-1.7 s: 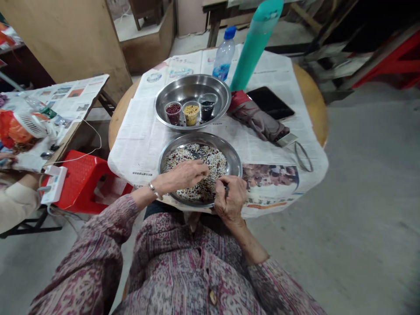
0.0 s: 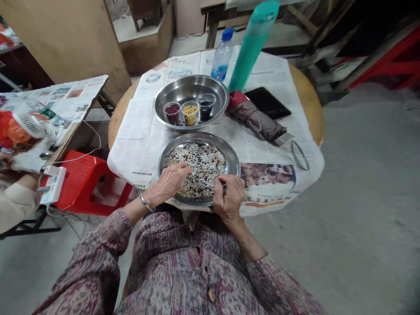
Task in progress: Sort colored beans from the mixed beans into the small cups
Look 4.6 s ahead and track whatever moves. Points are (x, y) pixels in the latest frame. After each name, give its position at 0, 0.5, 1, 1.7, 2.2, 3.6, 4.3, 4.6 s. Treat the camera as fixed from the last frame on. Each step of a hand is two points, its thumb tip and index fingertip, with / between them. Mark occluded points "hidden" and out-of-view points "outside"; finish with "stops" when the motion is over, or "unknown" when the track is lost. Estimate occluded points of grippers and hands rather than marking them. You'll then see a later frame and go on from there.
pile of mixed beans: (198, 170) (196, 171) (194, 172) (194, 171) (193, 176) (193, 175) (191, 175) (192, 172)
small red bean: hidden hidden hidden hidden hidden hidden (185, 153) (172, 111)
left hand: (186, 173)/(190, 177) (186, 175)/(187, 176) (182, 177)/(186, 175) (182, 178)/(187, 176) stops
right hand: (218, 182)/(214, 182) (212, 182)/(211, 183) (205, 178)/(201, 175) (206, 169)/(199, 167) (187, 159)/(185, 160) (184, 158)/(183, 162) (187, 153)/(185, 157) (173, 113)/(170, 114)

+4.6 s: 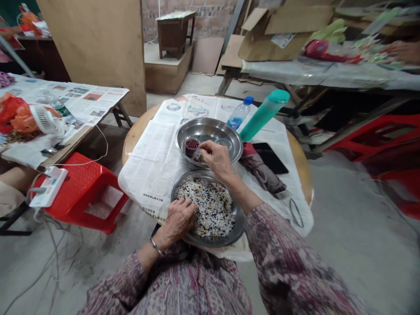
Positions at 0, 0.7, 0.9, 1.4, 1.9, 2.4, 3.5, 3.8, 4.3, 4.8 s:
left hand: (192, 211)/(197, 210) (194, 210)/(199, 210) (194, 210)/(198, 209) (195, 210)/(198, 209) (195, 208)/(200, 208) (203, 210)/(206, 204) (192, 207)/(196, 210) (199, 201)/(202, 183) (202, 219)/(208, 219) (201, 205)/(207, 207)
right hand: (200, 149)/(196, 149) (209, 207)/(206, 202) (207, 216)/(202, 217) (203, 202)/(199, 202) (218, 219)/(215, 220) (211, 210)/(207, 206) (214, 213)/(209, 213) (215, 200)/(216, 190) (219, 215)/(210, 213) (221, 218)/(216, 217)

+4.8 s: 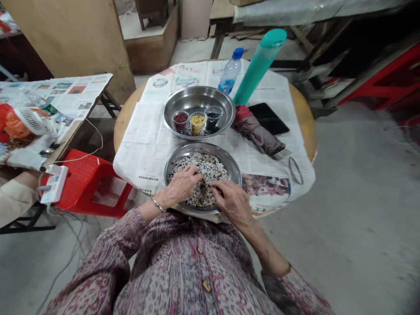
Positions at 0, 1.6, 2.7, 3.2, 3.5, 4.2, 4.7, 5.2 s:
left hand: (194, 179)/(201, 180) (188, 184)/(192, 183) (210, 186)/(215, 177) (188, 183)/(192, 186) (190, 187)/(192, 175) (206, 191)/(212, 194) (210, 171)/(215, 172) (196, 192)/(199, 178)
right hand: (214, 188)/(210, 188) (217, 190)/(216, 191) (219, 194)/(214, 192) (220, 194)/(214, 193) (220, 194)/(214, 193) (221, 194)/(216, 191) (222, 194)/(219, 189) (222, 194)/(218, 189)

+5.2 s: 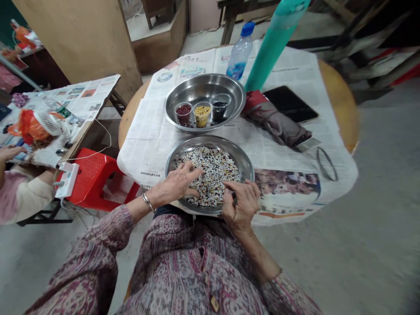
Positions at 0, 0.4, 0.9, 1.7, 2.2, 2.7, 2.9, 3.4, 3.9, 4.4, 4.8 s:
left hand: (199, 189)/(202, 174) (221, 169)/(223, 167) (199, 177)/(200, 177) (202, 171)/(209, 168) (201, 199)/(207, 198) (196, 197)/(197, 199) (195, 196)/(197, 199) (197, 193)/(197, 166) (211, 178)/(217, 178) (207, 177)/(229, 175) (195, 164)/(201, 165)

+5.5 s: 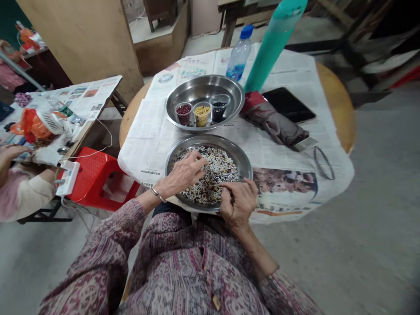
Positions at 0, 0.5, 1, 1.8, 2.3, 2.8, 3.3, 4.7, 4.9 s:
small yellow bean: hidden hidden hidden hidden hidden hidden hidden (204, 162) (200, 133)
left hand: (204, 174)/(209, 167) (203, 185)/(206, 191) (214, 179)/(214, 180) (218, 194)/(218, 195) (194, 159)/(196, 161) (203, 183)/(203, 186) (207, 171)/(207, 175) (203, 161)/(206, 162) (200, 135)/(203, 135)
right hand: (225, 189)/(219, 187) (225, 189)/(219, 187) (229, 189)/(227, 183) (231, 190)/(228, 182) (231, 190)/(228, 182) (229, 189)/(223, 185) stops

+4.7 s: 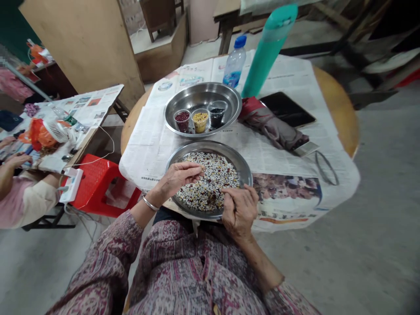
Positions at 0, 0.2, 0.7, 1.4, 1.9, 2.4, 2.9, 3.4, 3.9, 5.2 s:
small yellow bean: (203, 169) (198, 141) (199, 115) hidden hidden hidden hidden hidden hidden hidden
small red bean: hidden hidden hidden hidden hidden hidden hidden (187, 162) (187, 114) hidden
left hand: (201, 168)/(205, 169) (198, 142)/(201, 142) (195, 121)/(199, 119) (210, 179)/(211, 181) (190, 188)/(194, 190) (181, 172)/(183, 176) (182, 172)/(184, 175) (185, 163)/(187, 167) (183, 117)/(187, 116) (180, 184)/(187, 176)
right hand: (227, 195)/(221, 193) (226, 195)/(220, 193) (226, 195)/(220, 193) (228, 196)/(221, 195) (227, 197)/(221, 195) (227, 197)/(221, 196) (227, 197)/(221, 197) (226, 197)/(220, 196) (226, 197)/(220, 196) (188, 181)/(183, 171)

